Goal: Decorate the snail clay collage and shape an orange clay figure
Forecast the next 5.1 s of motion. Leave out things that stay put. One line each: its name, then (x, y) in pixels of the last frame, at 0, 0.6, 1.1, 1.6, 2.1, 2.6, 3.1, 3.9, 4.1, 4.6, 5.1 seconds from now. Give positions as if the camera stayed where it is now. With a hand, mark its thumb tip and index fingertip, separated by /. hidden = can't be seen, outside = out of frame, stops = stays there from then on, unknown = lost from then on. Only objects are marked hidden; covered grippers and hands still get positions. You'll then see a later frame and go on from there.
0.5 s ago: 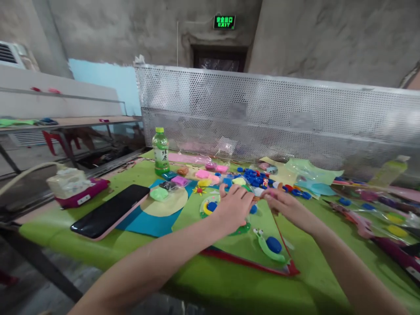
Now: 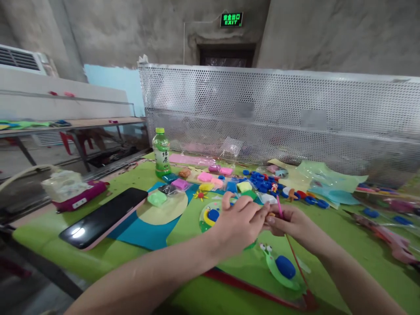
pink plastic sculpting tool: (280, 207) (280, 211) (280, 209) (282, 199) (276, 207) (283, 212) (289, 210) (287, 210) (283, 214) (285, 224) (283, 226)
lump of orange clay: (273, 221) (272, 217) (274, 214) (271, 212) (268, 210) (278, 211) (279, 221) stops
left hand: (263, 221)/(268, 207) (259, 221)/(254, 229) (261, 219)/(258, 225) (255, 205)/(252, 210) (262, 218)/(258, 219) (252, 199)/(257, 208) (256, 206)/(254, 209) (260, 211)/(262, 217) (258, 206)/(252, 225) (266, 219)/(264, 221) (266, 218)/(267, 229)
right hand: (263, 221)/(267, 227) (263, 225)/(262, 230) (265, 214)/(268, 227) (266, 202)/(272, 216) (261, 213)/(268, 227) (274, 214)/(278, 219) (276, 210)/(283, 217) (272, 207)/(276, 221) (268, 214)/(273, 227) (267, 225)/(273, 230) (267, 226)/(272, 231)

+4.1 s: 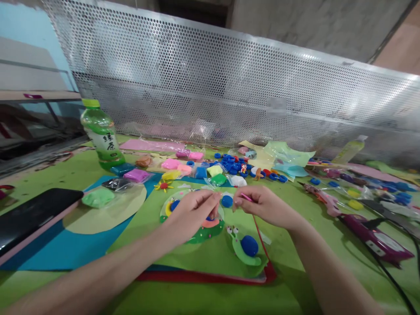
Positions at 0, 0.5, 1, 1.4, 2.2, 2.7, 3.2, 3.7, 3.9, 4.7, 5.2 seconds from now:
pink plastic sculpting tool: (247, 198) (248, 209) (246, 210) (249, 202) (242, 207) (241, 202) (244, 208) (253, 208) (257, 188) (248, 203) (248, 205)
left hand: (221, 194)/(214, 215) (229, 207)/(228, 208) (229, 206)/(230, 217) (225, 197)/(236, 212) (231, 203)/(240, 216) (231, 210)/(236, 212) (229, 201)/(231, 207) (227, 197)/(225, 205) (224, 193)/(224, 200) (229, 200)/(228, 209) (228, 196)/(225, 208)
right hand: (232, 201)/(237, 213) (230, 213)/(236, 216) (231, 213)/(236, 217) (232, 209)/(238, 211) (231, 213)/(234, 214) (228, 208)/(222, 203) (228, 205)/(225, 205) (236, 195)/(232, 196) (243, 184)/(241, 184) (231, 198)/(227, 198) (230, 201)/(223, 200)

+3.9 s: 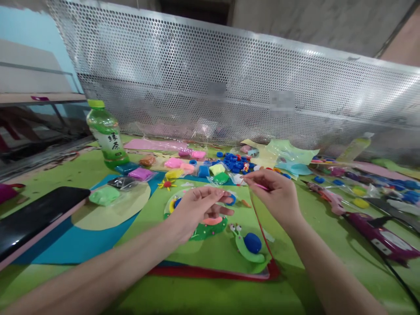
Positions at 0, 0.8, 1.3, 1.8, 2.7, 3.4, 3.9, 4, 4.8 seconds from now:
pink plastic sculpting tool: (260, 186) (251, 200) (251, 203) (260, 183) (254, 192) (254, 192) (257, 183) (255, 186) (248, 198)
left hand: (227, 190)/(227, 198) (232, 197)/(231, 206) (230, 194)/(228, 205) (227, 191)/(229, 202) (231, 199)/(230, 203) (228, 192)/(224, 204) (227, 191)/(224, 205) (225, 190)/(218, 207) (231, 201)/(233, 210)
right hand: (246, 182)/(243, 182) (234, 196)/(230, 195) (233, 198)/(226, 197) (246, 178)/(247, 187) (248, 199)/(250, 202) (246, 193)/(255, 204) (243, 180)/(238, 189) (241, 185)/(235, 194) (230, 204)/(224, 187)

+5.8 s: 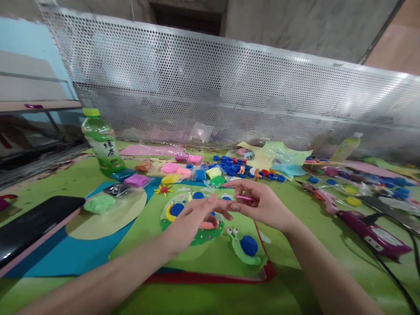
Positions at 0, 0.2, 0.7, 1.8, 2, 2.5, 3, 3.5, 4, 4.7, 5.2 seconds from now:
pink plastic sculpting tool: (245, 198) (245, 198) (245, 197) (266, 191) (264, 193) (263, 197) (266, 201) stops
left hand: (220, 197)/(235, 209) (222, 192)/(240, 210) (217, 189)/(238, 212) (229, 211)/(233, 205) (229, 210)/(232, 205) (227, 211)/(229, 205) (231, 218)/(235, 210) (234, 222)/(236, 213) (238, 226)/(238, 217) (236, 225)/(236, 221) (236, 225)/(235, 217)
right hand: (229, 207)/(223, 189) (229, 208)/(223, 190) (231, 209)/(223, 190) (263, 184)/(253, 192) (260, 190)/(249, 194) (263, 196)/(255, 197) (262, 200)/(254, 204) (261, 204)/(253, 208) (262, 206)/(254, 214) (263, 204)/(255, 211) (261, 202)/(254, 209)

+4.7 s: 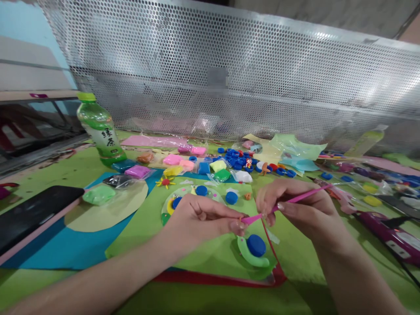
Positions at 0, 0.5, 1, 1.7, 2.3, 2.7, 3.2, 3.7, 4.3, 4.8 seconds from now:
pink plastic sculpting tool: (285, 203) (285, 202) (284, 200) (283, 198) (285, 196) (284, 195) (283, 198) (285, 196) (286, 187) (284, 177)
left hand: (245, 228)/(245, 222) (245, 227)/(243, 218) (241, 219)/(241, 218) (239, 210)/(245, 215) (232, 203)/(240, 219) (235, 203)/(241, 214) (242, 216)/(241, 217) (235, 202)/(233, 215) (234, 201)/(233, 207) (222, 189)/(217, 206)
right hand: (280, 205)/(269, 213) (278, 203)/(268, 211) (279, 201)/(267, 207) (275, 198)/(266, 205) (276, 197)/(268, 204) (276, 196)/(269, 202) (273, 198)/(264, 205) (278, 194)/(272, 201) (278, 187)/(273, 190) (277, 173)/(266, 177)

